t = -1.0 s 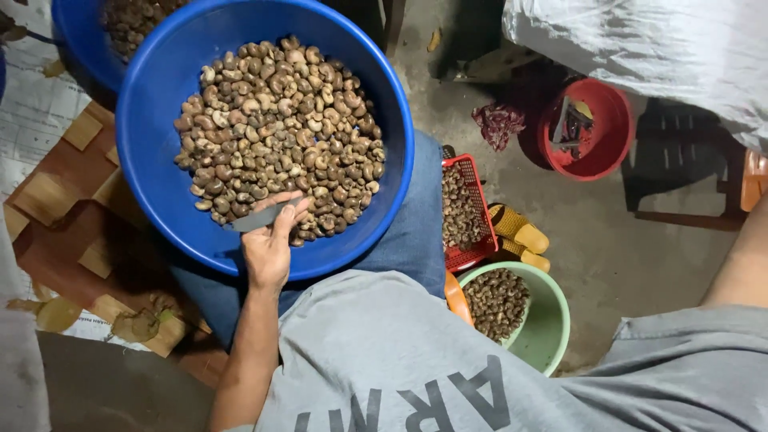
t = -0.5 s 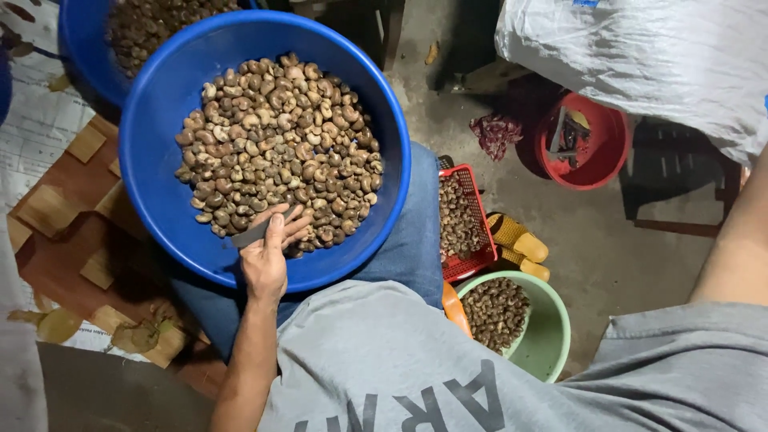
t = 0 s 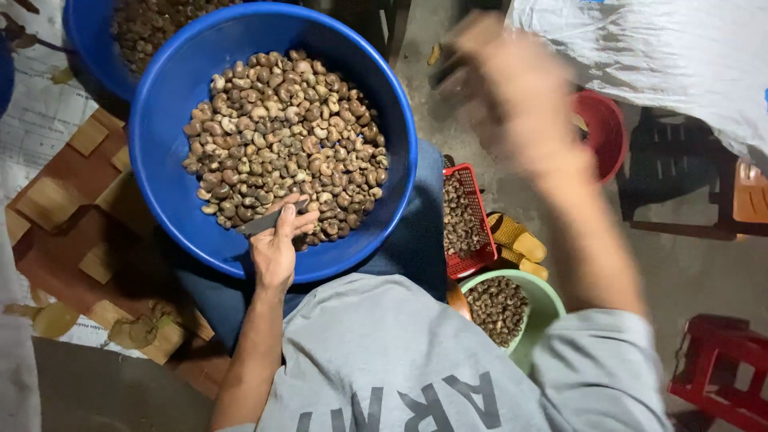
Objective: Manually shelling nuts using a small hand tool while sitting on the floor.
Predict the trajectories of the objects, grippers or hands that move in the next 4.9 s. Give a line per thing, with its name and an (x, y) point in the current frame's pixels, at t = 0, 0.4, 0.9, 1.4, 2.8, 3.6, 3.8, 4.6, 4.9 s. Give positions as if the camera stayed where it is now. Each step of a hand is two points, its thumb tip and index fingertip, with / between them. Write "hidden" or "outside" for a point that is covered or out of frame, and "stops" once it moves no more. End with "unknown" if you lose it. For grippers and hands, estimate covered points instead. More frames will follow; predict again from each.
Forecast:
right hand: (504, 68)/(482, 66) (338, 205)/(336, 192) (329, 219)/(324, 199) (330, 218)/(328, 203) (313, 204)/(316, 187) (314, 200)/(307, 184) (315, 203)/(311, 185) (310, 212)/(307, 190) (306, 216)/(308, 190)

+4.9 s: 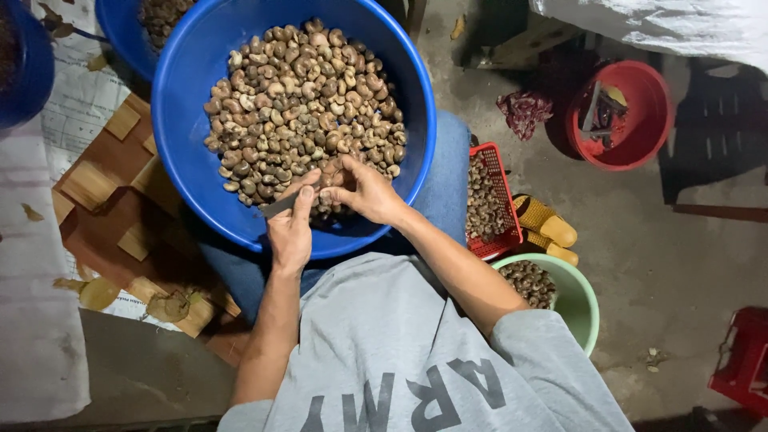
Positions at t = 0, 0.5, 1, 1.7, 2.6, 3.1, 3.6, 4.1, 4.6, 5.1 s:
small flat metal knife: (284, 204) (288, 205) (289, 203) (282, 203) (284, 202) (285, 203) (287, 208) (303, 201) (299, 198) (296, 198)
brown cashew nut: (325, 184) (327, 184) (329, 182) (327, 179) (324, 179) (327, 178) (416, 178) hidden hidden hidden
left hand: (306, 188)/(314, 175) (309, 188)/(317, 176) (313, 190)/(320, 178) (305, 187)/(313, 174) (308, 186)/(315, 174) (312, 187)/(320, 175) (310, 190)/(317, 182) (323, 189)/(327, 179) (319, 185)/(325, 174) (316, 187)/(322, 176)
right hand: (324, 197)/(326, 172) (326, 197)/(330, 179) (325, 192)/(326, 177) (327, 189)/(325, 170) (330, 182)/(322, 164) (331, 187)/(322, 166) (411, 192)/(416, 164) (527, 276)/(538, 256) (376, 159)/(369, 141) (349, 155)/(345, 140)

